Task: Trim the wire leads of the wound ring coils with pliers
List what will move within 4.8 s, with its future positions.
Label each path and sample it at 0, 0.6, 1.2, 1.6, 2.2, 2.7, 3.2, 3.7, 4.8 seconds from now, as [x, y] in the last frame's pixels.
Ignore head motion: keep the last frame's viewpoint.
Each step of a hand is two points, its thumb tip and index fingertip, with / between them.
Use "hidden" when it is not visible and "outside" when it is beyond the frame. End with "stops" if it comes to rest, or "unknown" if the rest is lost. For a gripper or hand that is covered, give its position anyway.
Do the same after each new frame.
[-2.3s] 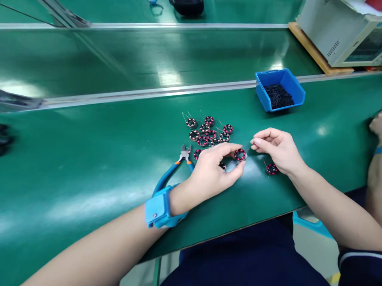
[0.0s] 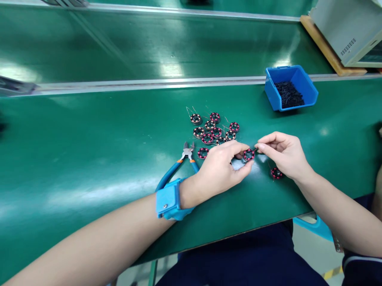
red and black ring coil: [249, 154] [249, 155] [250, 158] [245, 157] [238, 156] stops
red and black ring coil: [276, 172] [276, 172] [276, 172] [276, 172] [275, 174] [246, 146] [246, 148] [247, 149] [248, 151]
left hand: [251, 161]/[252, 154] [252, 162]/[253, 153] [251, 164]/[255, 156] [259, 172]/[263, 145] [271, 179]/[272, 176] [251, 155]/[247, 149] [249, 154]/[244, 151] [250, 155]/[245, 151] [252, 157]/[246, 154]
right hand: [255, 148]/[259, 146] [263, 152]/[255, 151] [259, 157]/[252, 160] [288, 101]/[285, 96] [285, 95]/[286, 92] [260, 144]/[264, 136] [259, 137]/[264, 132] [258, 138]/[263, 133] [255, 145]/[261, 141]

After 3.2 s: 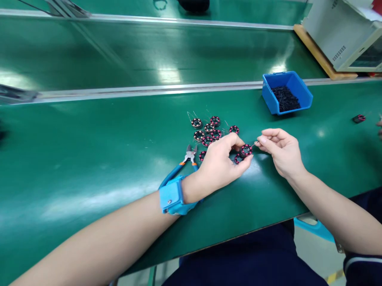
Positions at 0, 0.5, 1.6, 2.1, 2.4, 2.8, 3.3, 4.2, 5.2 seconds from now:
red and black ring coil: [246, 150] [246, 151] [247, 153] [248, 154] [251, 155] [254, 154] [248, 157] hidden hidden
red and black ring coil: [359, 119] [359, 119] [359, 119] [359, 119] [359, 119] [359, 119] [318, 120] [251, 154] [253, 158]
left hand: [249, 156]/[244, 153] [250, 156]/[245, 154] [251, 159]/[246, 156] [252, 160]/[249, 156] [254, 162]/[252, 156] [256, 162]/[257, 152] [255, 169]/[259, 146] [260, 164]/[251, 150] [262, 168]/[251, 158]
right hand: [258, 139]/[263, 135] [257, 140]/[262, 136] [254, 147]/[260, 143] [261, 152]/[255, 152] [260, 152]/[256, 155] [274, 145]/[271, 130] [305, 123]/[323, 105] [282, 105]/[279, 104] [263, 145]/[263, 147]

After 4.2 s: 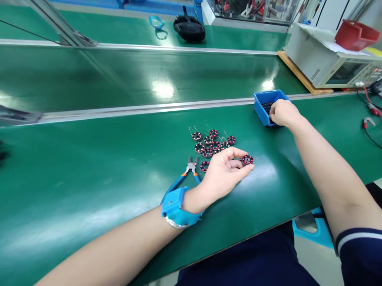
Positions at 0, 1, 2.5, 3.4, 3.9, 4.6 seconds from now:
red and black ring coil: [247, 160] [247, 165] [248, 166] stops
left hand: [255, 170]/[247, 158] [258, 173]/[248, 165] [258, 174]/[248, 166] [257, 175]/[249, 167] stops
right hand: [272, 117]/[270, 116] [257, 153]/[258, 154] [255, 157]/[257, 157] stops

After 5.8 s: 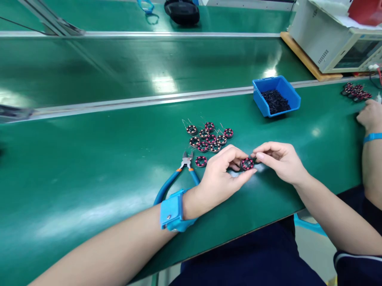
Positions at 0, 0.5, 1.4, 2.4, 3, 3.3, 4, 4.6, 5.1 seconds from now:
blue-handled cutting pliers: [186, 166] [186, 166] [186, 166] [186, 166] [186, 166] [186, 166] [186, 177] [207, 206] [235, 165]
red and black ring coil: [247, 164] [250, 164] [248, 175] [176, 207] [144, 231] [165, 210] [78, 187] outside outside
red and black ring coil: [201, 161] [201, 161] [201, 161] [201, 161] [201, 161] [201, 161] [201, 161] [203, 164] [180, 191]
left hand: [255, 171]/[249, 164] [257, 172]/[254, 165] [257, 175]/[262, 166] [207, 202]/[222, 185] [173, 187]/[179, 187] [162, 189]/[172, 175] [104, 187]/[88, 180] [213, 167]/[198, 162] [188, 204]/[187, 185]
right hand: [256, 158]/[254, 154] [259, 162]/[253, 165] [261, 173]/[257, 170] [211, 195]/[208, 186] [192, 207]/[189, 198] [193, 203]/[194, 192] [210, 207]/[202, 200] [221, 230]/[212, 199] [214, 197]/[217, 194]

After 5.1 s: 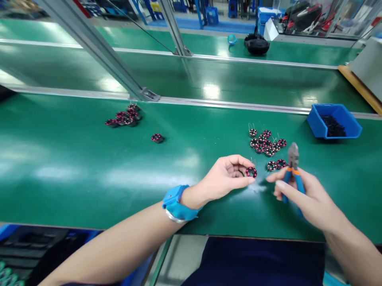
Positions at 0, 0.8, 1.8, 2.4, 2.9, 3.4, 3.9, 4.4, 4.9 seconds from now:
blue-handled cutting pliers: [293, 168] [268, 164] [269, 162] [282, 171] [268, 197] [266, 197] [266, 198] [268, 194] [266, 195]
red and black ring coil: [251, 172] [250, 183] [249, 179] [241, 178] [237, 191] stops
left hand: [257, 184]/[253, 171] [242, 160]/[238, 167] [247, 172]/[246, 159] [250, 189]/[249, 178] [245, 203]/[252, 190] [246, 202]/[252, 192] [247, 203]/[251, 193] [244, 209]/[247, 193] [246, 205]/[248, 194]
right hand: [275, 187]/[274, 186] [249, 186]/[254, 181] [248, 182]/[255, 176] [274, 191]/[264, 183] [270, 211]/[263, 211] [268, 213]/[263, 215] [269, 214]/[266, 218] [268, 209]/[265, 212] [272, 214]/[263, 212]

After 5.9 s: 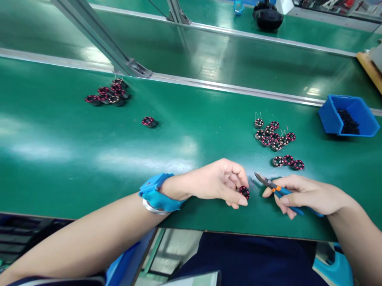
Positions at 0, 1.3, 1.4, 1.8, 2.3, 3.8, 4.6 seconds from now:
blue-handled cutting pliers: [274, 187] [270, 191] [270, 191] [271, 190] [277, 180] [275, 184] [278, 158]
red and black ring coil: [244, 192] [244, 193] [244, 194] [244, 192] [237, 171] [155, 100] [155, 100]
red and black ring coil: [260, 134] [260, 134] [260, 134] [260, 134] [260, 134] [249, 173] [251, 184]
left hand: [249, 210]/[246, 192] [251, 194]/[257, 189] [251, 194]/[256, 189] [251, 194]/[256, 189] [241, 182]/[241, 169] [258, 185]/[253, 171] [263, 198]/[248, 183]
right hand: [279, 205]/[264, 201] [278, 212]/[264, 207] [277, 211]/[264, 207] [277, 209]/[265, 206] [281, 196]/[268, 192] [280, 202]/[265, 195] [260, 174]/[266, 165]

